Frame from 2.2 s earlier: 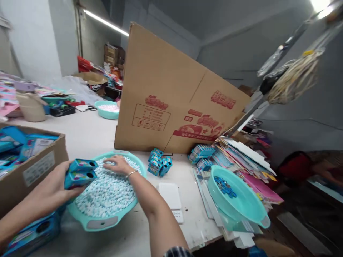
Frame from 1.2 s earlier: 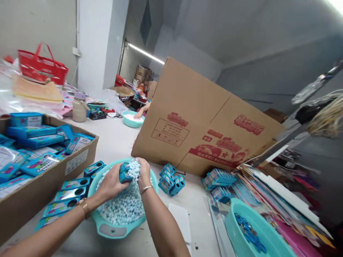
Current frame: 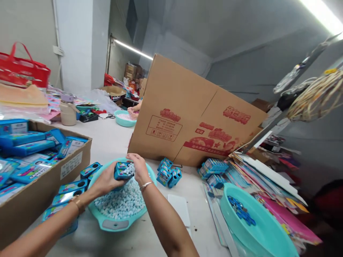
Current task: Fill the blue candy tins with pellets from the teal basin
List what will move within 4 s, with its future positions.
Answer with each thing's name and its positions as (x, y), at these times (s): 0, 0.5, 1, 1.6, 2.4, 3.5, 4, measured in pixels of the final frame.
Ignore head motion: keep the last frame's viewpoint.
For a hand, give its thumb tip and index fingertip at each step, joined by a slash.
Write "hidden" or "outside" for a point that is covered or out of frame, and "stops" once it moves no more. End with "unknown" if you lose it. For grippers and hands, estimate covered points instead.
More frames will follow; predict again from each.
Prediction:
pair of blue candy tins: (123, 171) (121, 186) (126, 170) (128, 170) (126, 173) (116, 184) (125, 176)
left hand: (125, 178)/(123, 165) (113, 191)/(125, 182) (127, 177)/(124, 165) (128, 176)/(125, 164) (130, 181)/(128, 167) (115, 196)/(117, 172) (122, 185)/(125, 167)
right hand: (131, 156)/(130, 156) (135, 176)/(137, 174) (137, 156)/(136, 156) (131, 157)/(130, 158) (132, 151)/(125, 161) (135, 175)/(134, 176) (147, 157)/(146, 156)

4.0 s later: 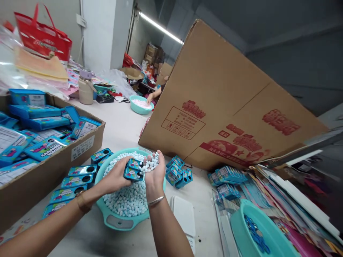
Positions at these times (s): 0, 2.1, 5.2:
pair of blue candy tins: (134, 170) (182, 177) (209, 214)
right hand: (160, 154)/(159, 152) (177, 180)/(180, 168) (145, 153)/(144, 153)

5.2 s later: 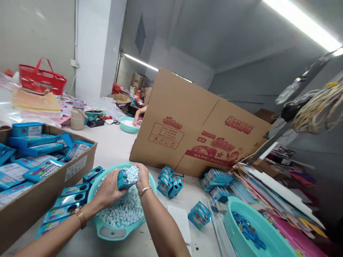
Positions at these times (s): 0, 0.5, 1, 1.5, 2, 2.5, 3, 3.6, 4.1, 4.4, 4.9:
pair of blue candy tins: (126, 178) (125, 175) (122, 181) (119, 187) (127, 179) (128, 174) (126, 175) (125, 180) (114, 182) (114, 192) (120, 184)
right hand: (135, 165)/(134, 166) (131, 164)/(131, 164) (129, 163)/(127, 164) unknown

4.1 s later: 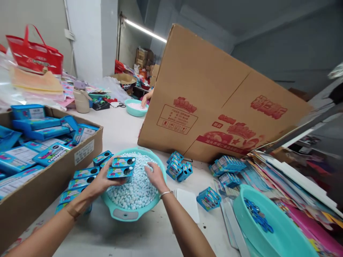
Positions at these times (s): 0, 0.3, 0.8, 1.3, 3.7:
pair of blue candy tins: (122, 168) (122, 180) (130, 172) (132, 165) hidden
left hand: (127, 177)/(122, 156) (125, 188)/(124, 163) (131, 178)/(128, 159) (134, 174)/(130, 155) outside
right hand: (145, 166)/(145, 163) (135, 184)/(133, 179) (156, 154)/(155, 155) (150, 148)/(148, 148) (46, 160)/(41, 148)

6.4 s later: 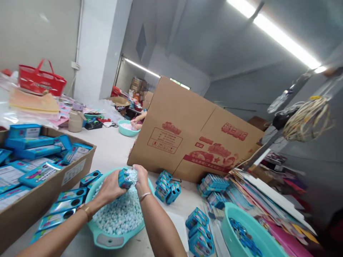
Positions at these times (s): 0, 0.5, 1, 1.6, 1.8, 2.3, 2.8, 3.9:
pair of blue candy tins: (126, 178) (124, 181) (124, 181) (120, 192) (119, 194) (126, 183) (126, 182) (125, 186)
right hand: (135, 166)/(134, 168) (131, 167)/(131, 167) (130, 168)/(130, 167) (138, 191)/(139, 188) (133, 188)/(132, 187) (136, 168)/(137, 166) (134, 169)/(133, 170) (129, 172)/(128, 173)

